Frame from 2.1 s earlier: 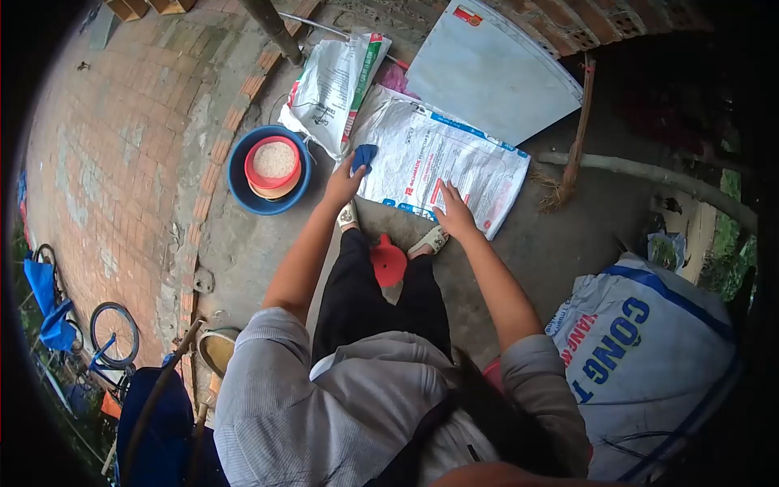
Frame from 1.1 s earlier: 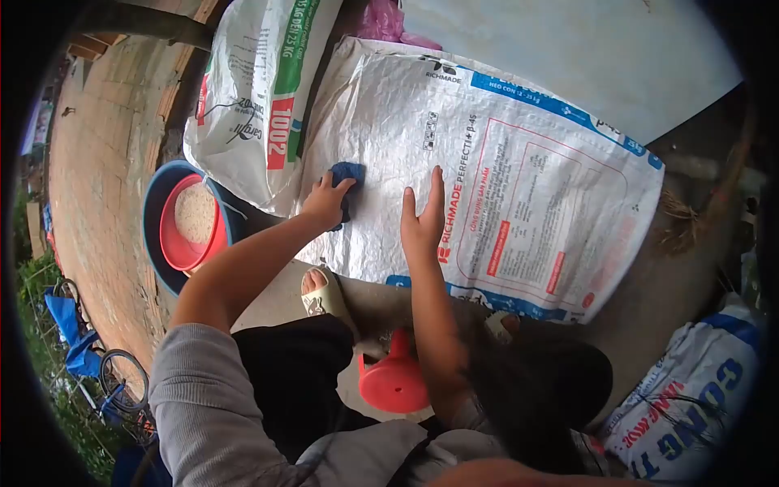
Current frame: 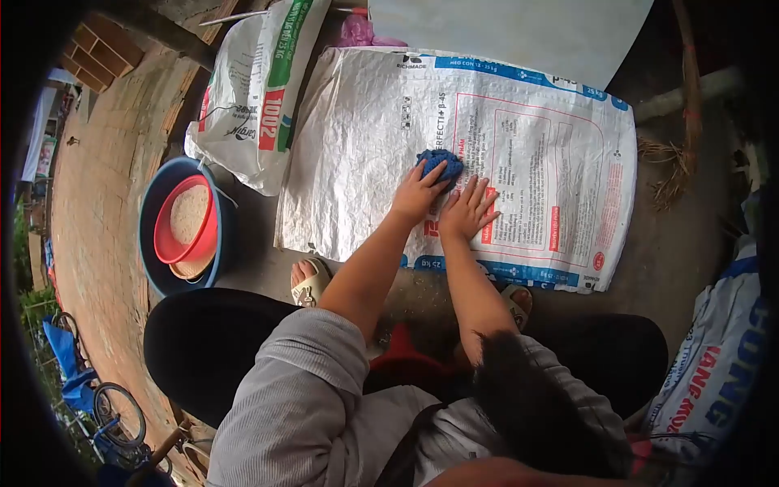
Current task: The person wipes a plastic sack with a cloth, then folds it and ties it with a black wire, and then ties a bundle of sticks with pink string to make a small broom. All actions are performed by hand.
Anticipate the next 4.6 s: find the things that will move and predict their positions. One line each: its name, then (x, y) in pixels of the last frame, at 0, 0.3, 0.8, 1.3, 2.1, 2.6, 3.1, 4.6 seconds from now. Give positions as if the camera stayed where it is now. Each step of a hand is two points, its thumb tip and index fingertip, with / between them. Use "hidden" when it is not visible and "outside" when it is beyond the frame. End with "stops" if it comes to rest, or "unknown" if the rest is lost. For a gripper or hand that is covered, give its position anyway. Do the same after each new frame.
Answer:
blue knitted cloth: (441, 167) (317, 151) (150, 108) (75, 328) (100, 450) hidden hidden (95, 432)
left hand: (434, 194)/(449, 181) (324, 177)/(324, 152) (126, 127)/(150, 80) (73, 357)/(65, 329) unknown
right hand: (457, 192)/(477, 178) (458, 193)/(477, 179) (293, 111)/(296, 101) (56, 323)/(49, 298) unknown

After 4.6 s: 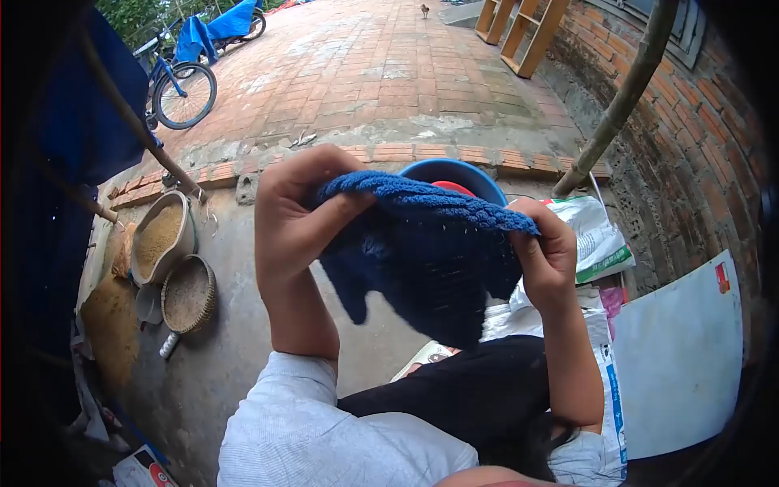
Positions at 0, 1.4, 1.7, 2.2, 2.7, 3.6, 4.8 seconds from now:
blue knitted cloth: (426, 250) (345, 107) (649, 281) (643, 400) (570, 404) (563, 417) outside
left hand: (378, 196)/(375, 182) (288, 144)/(362, 97) (625, 249)/(634, 220) (604, 358)/(615, 344) (544, 398)/(555, 389) stops
right hand: (508, 227)/(499, 225) (362, 137)/(399, 70) (634, 249)/(640, 209) (623, 392)/(632, 391) (553, 414)/(561, 410) (548, 426)/(555, 422) outside

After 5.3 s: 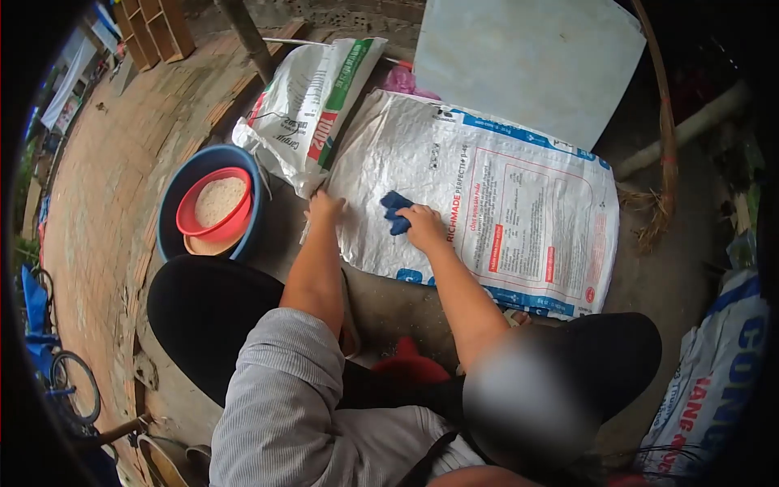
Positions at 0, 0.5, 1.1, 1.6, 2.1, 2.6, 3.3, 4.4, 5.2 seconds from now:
blue knitted cloth: (397, 211) (410, 218) (414, 214) (467, 179) (380, 201) stops
white woven sack with blue and red print: (472, 205) (467, 207) (481, 214) (493, 220) (488, 214) (491, 214) (485, 215) (505, 219) (520, 222)
left hand: (347, 201)/(324, 185) (341, 205)/(324, 211) (366, 197)/(360, 196) (434, 252)/(429, 245) (439, 230)/(428, 226) (413, 209)/(393, 200) (416, 201)/(400, 193) (446, 194)/(437, 188) (495, 229)/(493, 197)
right hand: (415, 227)/(403, 216) (427, 243)/(412, 225) (425, 235)/(418, 215) (465, 169)/(474, 165) (426, 197)/(439, 178) (417, 218)/(438, 199) (426, 209)/(456, 203) (474, 204)/(478, 202) (498, 211)/(498, 213)

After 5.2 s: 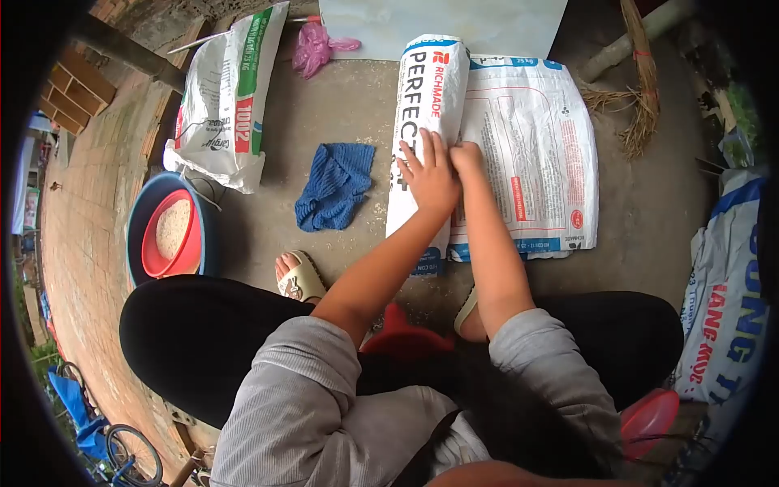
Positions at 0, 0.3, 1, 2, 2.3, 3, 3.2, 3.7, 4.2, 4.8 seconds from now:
white woven sack with blue and red print: (475, 152) (483, 154) (439, 152) (416, 162) (405, 162) (424, 161) (427, 157) (410, 164) (411, 165) (409, 175)
left hand: (443, 168)/(430, 134) (441, 136)/(428, 124) (412, 155)/(385, 150) (383, 145)/(366, 159) (387, 136)/(351, 114) (417, 128)/(403, 115) (414, 140)/(370, 131) (440, 153)/(410, 118) (401, 146)/(367, 130) (388, 174)/(395, 179)
right hand: (448, 145)/(449, 147) (450, 127)/(448, 134) (414, 142)/(416, 144) (403, 153)/(412, 146) (405, 155)/(424, 133) (417, 133)/(422, 127) (438, 130)/(436, 133) (442, 158)/(447, 165) (425, 127)/(446, 126) (425, 148)/(456, 155)

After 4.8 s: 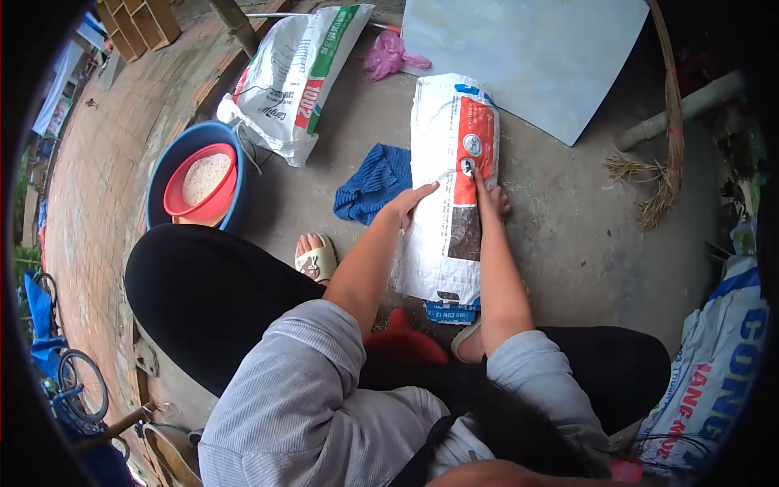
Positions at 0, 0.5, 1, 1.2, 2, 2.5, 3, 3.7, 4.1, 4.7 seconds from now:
white woven sack with blue and red print: (450, 195) (458, 192) (451, 192) (454, 190) (442, 186) (442, 182) (444, 195) (450, 191) stops
black wire: (258, 89) (258, 89) (258, 89) (258, 89) (258, 89) (269, 93) (513, 8) hidden outside (523, 72)
white Cargill sack with green stripe: (290, 83) (290, 83) (290, 83) (290, 83) (290, 83) (290, 83) (297, 80) (158, 62) (265, 41) (316, 73)
left hand: (438, 186)/(440, 194) (445, 175)/(450, 177) (439, 188)/(408, 174) (441, 186)/(405, 169) (270, 153)/(268, 155) (301, 168)/(299, 170) (523, 32)/(539, 66) unknown
right hand: (475, 173)/(497, 188) (496, 160)/(502, 173) (477, 182)/(500, 183) (478, 180)/(501, 182) (411, 169)/(437, 144) (410, 170)/(436, 146) (427, 160)/(456, 106) unknown

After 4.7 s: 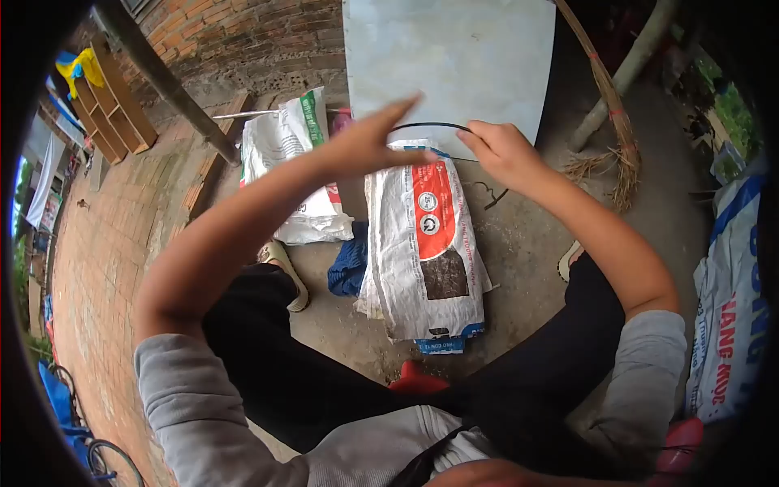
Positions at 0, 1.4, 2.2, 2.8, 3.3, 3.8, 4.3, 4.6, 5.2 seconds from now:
white woven sack with blue and red print: (422, 247) (418, 249) (422, 223) (422, 204) (394, 191) (417, 203) (462, 241) (465, 260) (330, 194)
black wire: (450, 127) (388, 243) (401, 263) (399, 256) (383, 247) (409, 240) (450, 235) (357, 300) (297, 246)
left hand: (427, 156)/(412, 99) (342, 209)/(349, 214) (411, 212)/(386, 201) (408, 206)/(395, 183) (380, 195)/(365, 179) (426, 201)/(397, 169) (459, 255)/(458, 212) (404, 268)/(414, 224) (305, 211)/(302, 200)
right hand: (465, 138)/(474, 144) (441, 215)/(471, 207) (455, 219)/(451, 216) (478, 195)/(464, 189) (486, 150)/(469, 151) (369, 132)/(344, 142) (484, 163)/(494, 153) (487, 156)/(493, 163) (445, 148)/(442, 159)

